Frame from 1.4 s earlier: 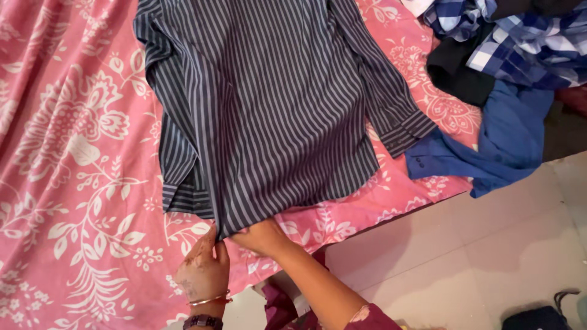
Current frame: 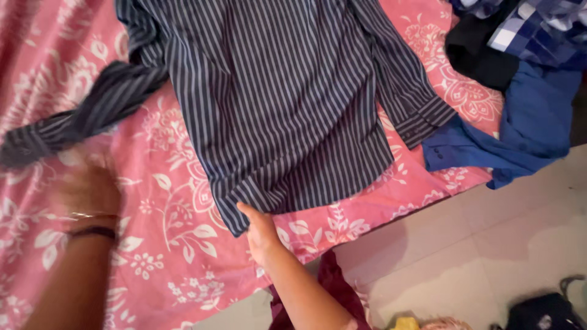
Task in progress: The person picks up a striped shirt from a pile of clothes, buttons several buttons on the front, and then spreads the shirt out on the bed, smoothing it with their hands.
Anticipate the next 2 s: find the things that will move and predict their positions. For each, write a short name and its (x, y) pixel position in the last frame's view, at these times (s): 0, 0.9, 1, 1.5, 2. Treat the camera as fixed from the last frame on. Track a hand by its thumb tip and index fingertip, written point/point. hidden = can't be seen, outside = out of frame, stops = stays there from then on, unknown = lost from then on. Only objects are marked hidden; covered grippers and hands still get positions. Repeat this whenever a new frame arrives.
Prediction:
dark striped shirt: (273, 96) (264, 91) (267, 93) (272, 82) (247, 97)
left hand: (102, 155)/(71, 152) (215, 225)/(214, 207) (219, 228)/(219, 210) (237, 214)/(230, 195) (193, 205)/(187, 204)
right hand: (239, 207)/(242, 201) (236, 209)/(239, 201) (239, 210)/(244, 189) (236, 213)/(239, 187) (236, 223)/(222, 190)

